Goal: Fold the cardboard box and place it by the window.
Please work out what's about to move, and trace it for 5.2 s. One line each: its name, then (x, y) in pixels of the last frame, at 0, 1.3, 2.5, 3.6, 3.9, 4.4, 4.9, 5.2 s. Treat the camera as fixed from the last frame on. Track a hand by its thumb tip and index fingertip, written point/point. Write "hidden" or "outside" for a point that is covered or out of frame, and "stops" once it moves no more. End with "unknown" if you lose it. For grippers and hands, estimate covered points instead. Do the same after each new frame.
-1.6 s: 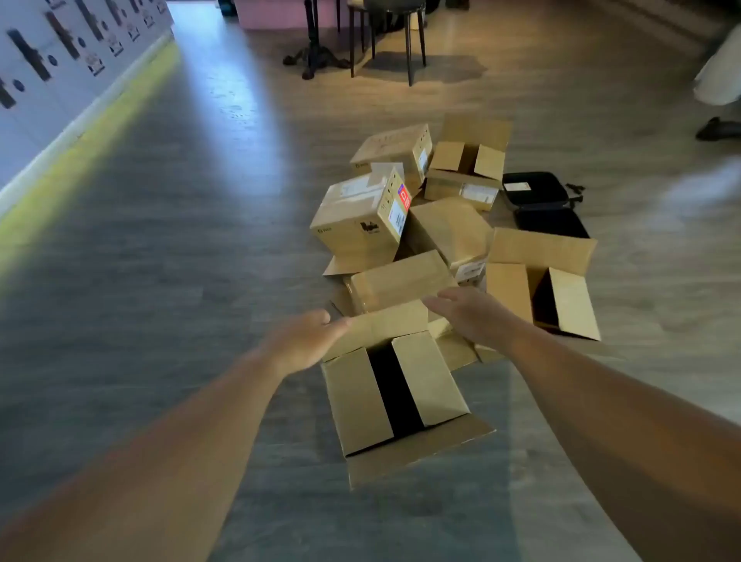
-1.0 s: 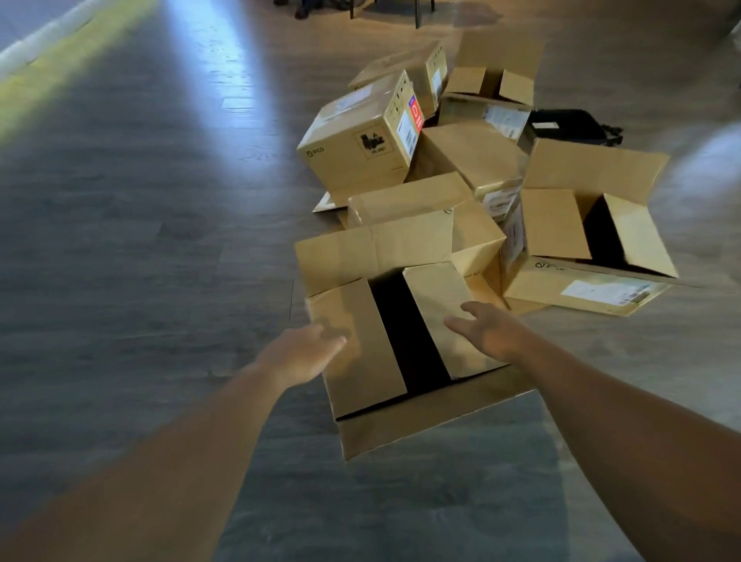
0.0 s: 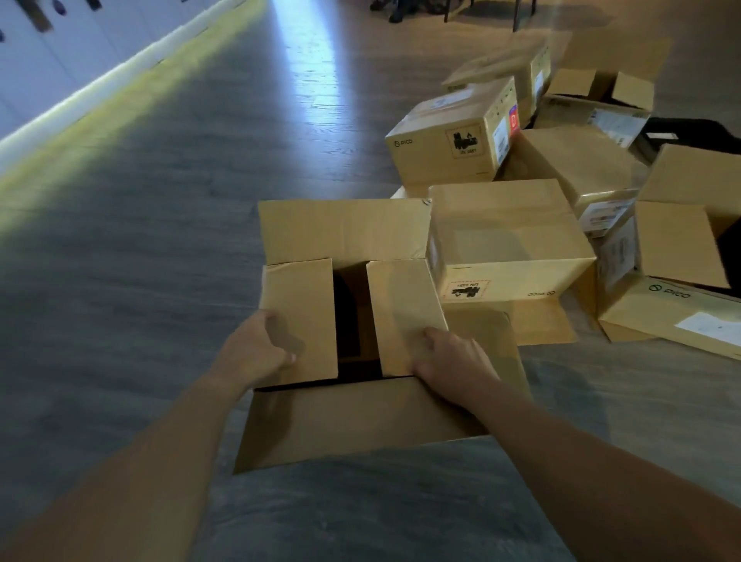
brown PICO cardboard box: (357, 330) (269, 342) (271, 342) (213, 348) stops
flat cardboard sheet: (484, 345) (484, 345) (484, 345) (484, 345) (484, 345) (454, 362) (456, 361) (498, 353)
left hand: (295, 356)/(273, 311) (251, 370)/(251, 347) (148, 378)/(135, 387) (316, 335)/(313, 331) (404, 359)/(401, 355) (414, 403)/(401, 376) (412, 395)/(406, 382) (448, 371)/(441, 370)
right hand: (408, 361)/(420, 346) (291, 370)/(294, 359) (338, 362)/(345, 336) (343, 365)/(356, 329) (452, 367)/(466, 351) (501, 406)/(512, 380) (494, 394)/(509, 374) (532, 392)/(549, 374)

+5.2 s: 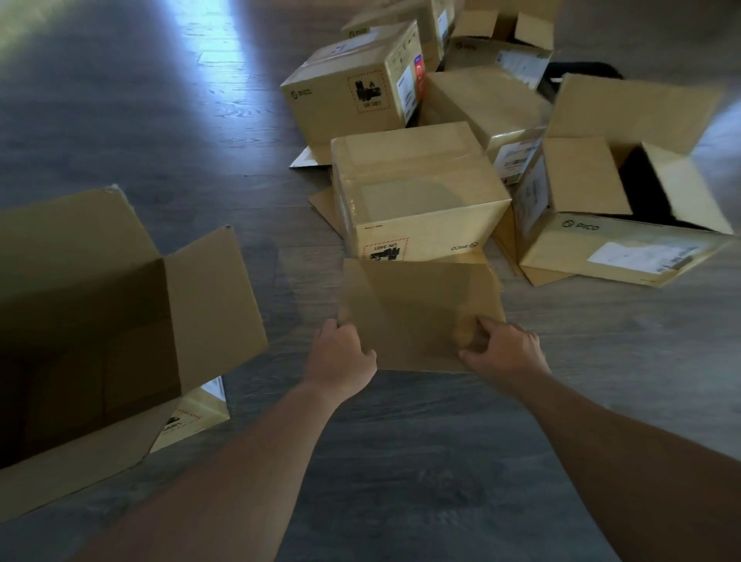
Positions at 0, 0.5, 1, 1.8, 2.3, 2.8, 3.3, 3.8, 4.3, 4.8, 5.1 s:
brown PICO cardboard box: (93, 365) (93, 365) (93, 365) (93, 365) (93, 365) (191, 301) (177, 295) (180, 296) (185, 299) (187, 299) (193, 300)
flat cardboard sheet: (420, 315) (401, 268) (206, 250) outside (144, 323) (144, 323) (144, 323) (144, 323) (144, 323) hidden hidden
left hand: (368, 345)/(360, 346) (320, 282)/(316, 296) (114, 293)/(110, 306) outside outside (41, 365)/(36, 350) (75, 339)/(65, 312) (59, 363)/(81, 336) (4, 411)/(62, 368) (39, 395)/(57, 367) (66, 368)/(40, 334)
right hand: (459, 350)/(475, 328) (453, 285)/(478, 261) (279, 271)/(304, 239) (101, 378)/(113, 323) (136, 360)/(165, 338) (271, 305)/(275, 272) (295, 260)/(308, 237) (230, 303)/(235, 309) (294, 318)/(253, 302) (253, 298)/(253, 290) (258, 308)/(257, 270)

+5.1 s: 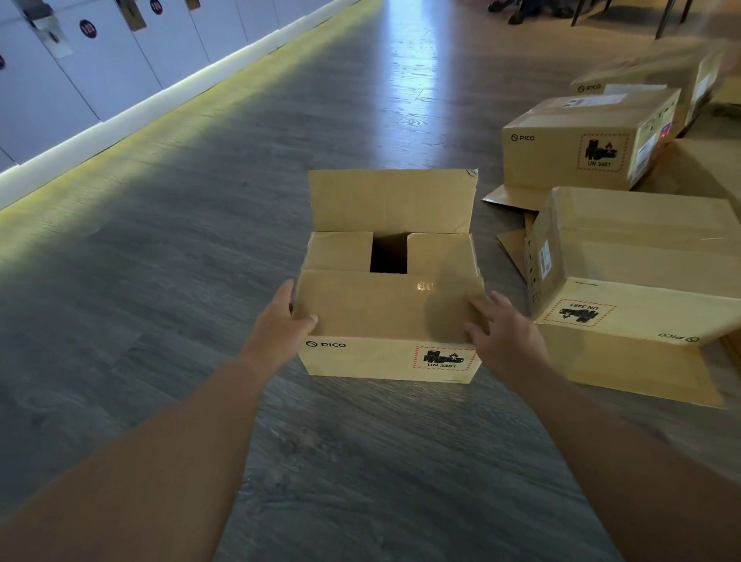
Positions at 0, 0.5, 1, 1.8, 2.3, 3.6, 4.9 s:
brown PICO cardboard box: (391, 295) (452, 317) (470, 331) (484, 341) (508, 164) hidden outside
left hand: (315, 318)/(303, 286) (357, 334)/(346, 291) (373, 333)/(363, 291) (403, 312)/(395, 283) (379, 219)/(376, 194) outside outside
right hand: (466, 325)/(473, 291) (530, 311)/(544, 300) (539, 310)/(554, 282) (528, 333)/(544, 305) (547, 226)/(566, 192) outside outside

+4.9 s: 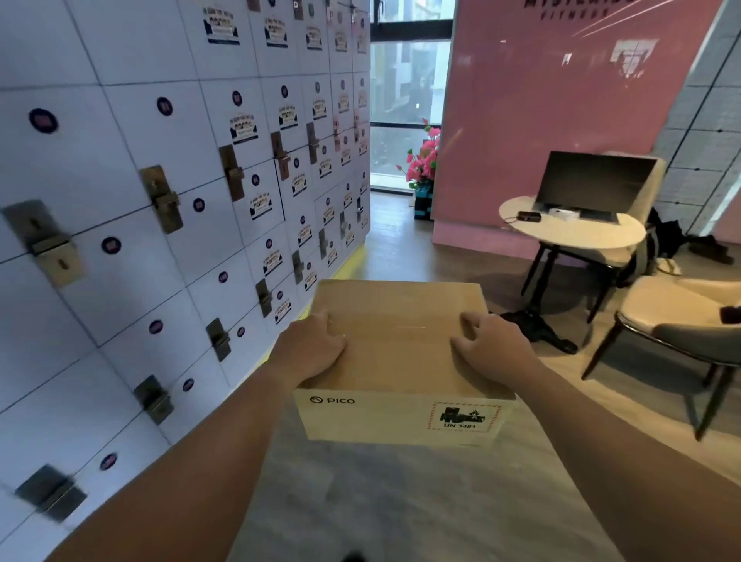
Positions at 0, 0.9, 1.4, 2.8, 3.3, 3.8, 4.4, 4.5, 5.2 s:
brown PICO cardboard box: (402, 357) (408, 193) (400, 164) (403, 128) (398, 128) (386, 128) (379, 140) (378, 144) (371, 178)
left hand: (344, 334)/(334, 334) (383, 186)/(378, 184) (382, 160)/(378, 160) (389, 127)/(389, 127) (385, 126)/(384, 126) (374, 127)/(374, 127) (370, 139)/(367, 139) (369, 143)/(366, 143) (363, 179)/(361, 177)
right hand: (451, 335)/(460, 321) (427, 185)/(435, 180) (415, 161)/(422, 158) (412, 128)/(417, 127) (406, 127)/(409, 127) (395, 128)/(396, 128) (387, 139)/(388, 140) (386, 144)/(387, 144) (380, 178)/(381, 179)

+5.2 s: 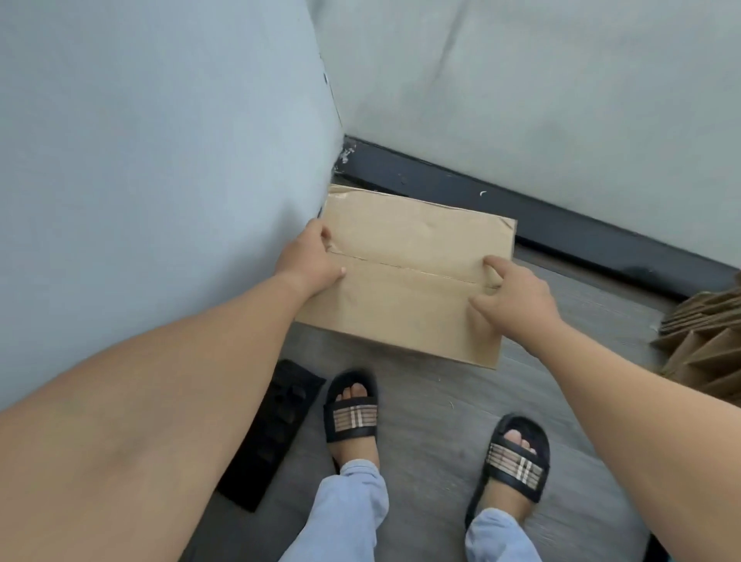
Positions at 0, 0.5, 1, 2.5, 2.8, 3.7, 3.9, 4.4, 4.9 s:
brown PICO cardboard box: (408, 273) (386, 244) (402, 245) hidden hidden hidden hidden hidden hidden
left hand: (343, 269)/(330, 240) (314, 235)/(316, 210) (377, 201)/(359, 204) unknown
right hand: (479, 295)/(484, 258) (437, 272)/(453, 249) (498, 232)/(519, 223) unknown

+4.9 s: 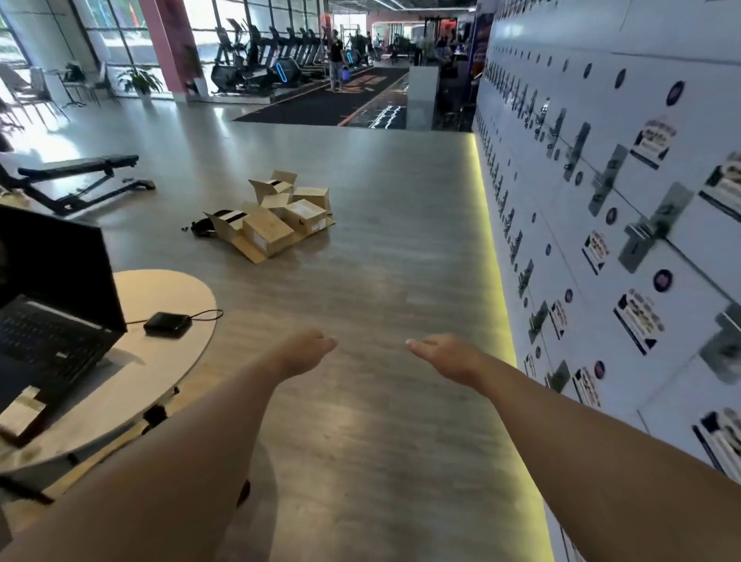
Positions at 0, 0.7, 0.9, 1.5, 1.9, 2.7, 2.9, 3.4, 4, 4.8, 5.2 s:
left hand: (337, 331)/(326, 347) (367, 206)/(360, 219) (365, 190)/(358, 200) (370, 152)/(364, 160) (370, 139)/(366, 147) (357, 125)/(355, 130) (354, 117)/(351, 123) (337, 113)/(335, 118) (317, 109)/(315, 114) (286, 120)/(286, 125) (282, 134)/(285, 136)
right hand: (405, 338)/(415, 346) (405, 206)/(410, 221) (396, 188)/(401, 200) (394, 153)/(398, 164) (391, 137)/(394, 146) (372, 121)/(375, 129) (369, 115)/(371, 123) (351, 108)/(352, 115) (328, 104)/(330, 111) (290, 113)/(288, 119) (277, 129)/(274, 134)

